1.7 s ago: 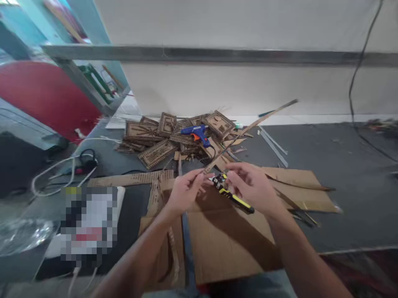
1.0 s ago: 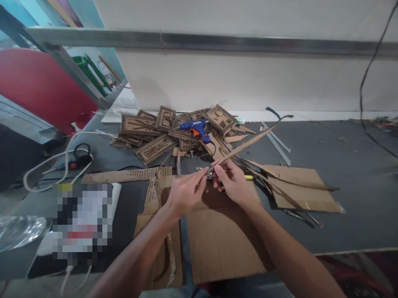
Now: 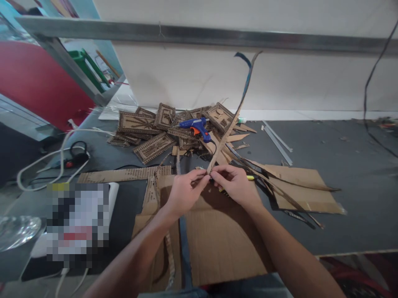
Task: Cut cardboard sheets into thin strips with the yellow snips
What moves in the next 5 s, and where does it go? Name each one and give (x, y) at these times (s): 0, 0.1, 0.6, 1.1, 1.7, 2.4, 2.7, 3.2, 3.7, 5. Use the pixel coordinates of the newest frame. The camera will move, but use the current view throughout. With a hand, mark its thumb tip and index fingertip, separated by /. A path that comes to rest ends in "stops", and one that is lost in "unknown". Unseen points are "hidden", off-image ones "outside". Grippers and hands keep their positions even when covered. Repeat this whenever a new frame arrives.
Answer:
long thin cardboard strip with blue tape: (236, 118) (235, 115) (214, 120) (224, 126) (227, 114) (205, 101) (236, 100) (256, 107) (272, 111) (247, 116)
left hand: (209, 178)/(209, 173) (209, 178)/(209, 174) (209, 175)/(214, 177) (209, 174)/(214, 177) (213, 182)/(214, 183) (217, 188)/(216, 189) (214, 180)/(212, 184) (217, 187)/(212, 178) (211, 182)/(210, 180) (219, 193)/(215, 184)
right hand: (210, 173)/(210, 175) (211, 174)/(210, 175) (211, 172)/(211, 176) (213, 170)/(212, 169) (215, 171)/(208, 174) (208, 184)/(207, 184) (212, 178)/(209, 179) (220, 170)/(214, 170) (218, 170)/(213, 170) (220, 172)/(212, 174)

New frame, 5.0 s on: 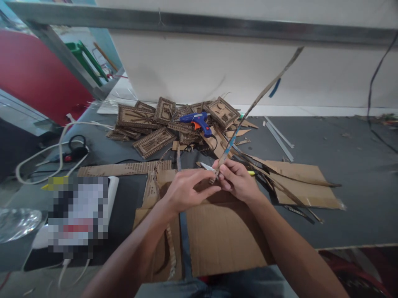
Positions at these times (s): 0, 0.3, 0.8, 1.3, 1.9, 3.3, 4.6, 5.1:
long thin cardboard strip with blue tape: (250, 109) (246, 109) (266, 115) (264, 204) (221, 231) (201, 231) stops
left hand: (219, 187)/(216, 178) (217, 191)/(213, 182) (216, 184)/(211, 173) (204, 167)/(203, 165) (210, 169)/(210, 171) (211, 170)/(209, 169) (209, 168)/(205, 172) (209, 168)/(205, 171)
right hand: (221, 166)/(212, 168) (218, 168)/(212, 173) (222, 165)/(214, 165) (220, 170)/(215, 168) (209, 175)/(210, 170) (211, 179)/(204, 174) (208, 175)/(213, 166) (210, 176)/(210, 170)

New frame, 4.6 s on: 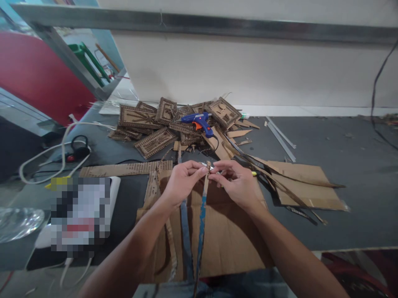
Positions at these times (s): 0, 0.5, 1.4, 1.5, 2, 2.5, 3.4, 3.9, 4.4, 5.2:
left hand: (211, 168)/(206, 172) (210, 168)/(207, 172) (214, 180)/(211, 174) (214, 180)/(211, 174) (215, 178)/(211, 172) (215, 180)/(210, 172) (214, 178)/(210, 171) (216, 180)/(210, 171) (215, 178)/(207, 170) (213, 176)/(206, 168)
right hand: (210, 175)/(214, 167) (211, 176)/(211, 171) (214, 174)/(213, 164) (213, 174)/(213, 165) (216, 174)/(211, 168) (214, 173)/(214, 163) (217, 171)/(214, 165) (218, 173)/(215, 169) (216, 173)/(215, 172) (213, 175)/(210, 175)

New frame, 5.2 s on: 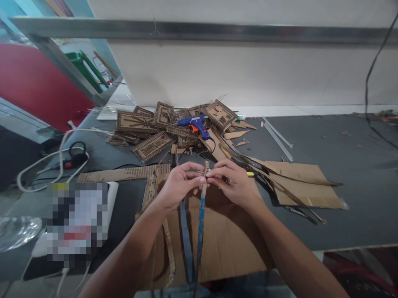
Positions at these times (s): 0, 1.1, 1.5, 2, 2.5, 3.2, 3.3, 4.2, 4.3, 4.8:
long thin cardboard strip with blue tape: (201, 233) (193, 233) (197, 234) (195, 233) (198, 234) (198, 233) (197, 234) stops
left hand: (209, 179)/(203, 171) (211, 182)/(206, 175) stops

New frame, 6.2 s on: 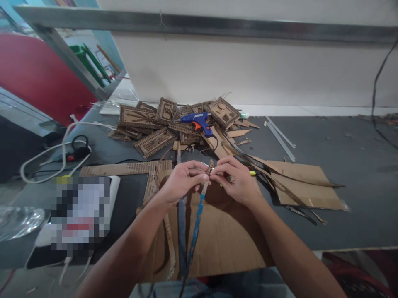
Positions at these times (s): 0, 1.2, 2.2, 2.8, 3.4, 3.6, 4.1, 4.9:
right hand: (212, 175)/(211, 176) (242, 155)/(234, 170) (239, 155)/(233, 167) (239, 156)/(233, 167) (240, 158)/(234, 168) (241, 159)/(235, 170) (242, 158)/(235, 168) (243, 161)/(232, 171)

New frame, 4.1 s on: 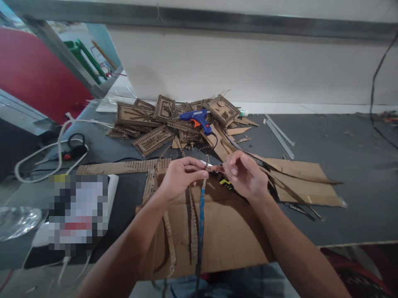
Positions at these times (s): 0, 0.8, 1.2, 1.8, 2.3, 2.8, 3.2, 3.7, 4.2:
right hand: (242, 155)/(235, 166) (243, 159)/(232, 169) (243, 162)/(230, 173) (235, 162)/(228, 171) (228, 171)/(221, 180) (212, 172)/(211, 166) (212, 172)/(211, 167) (213, 172)/(211, 168) (216, 169)/(214, 165)

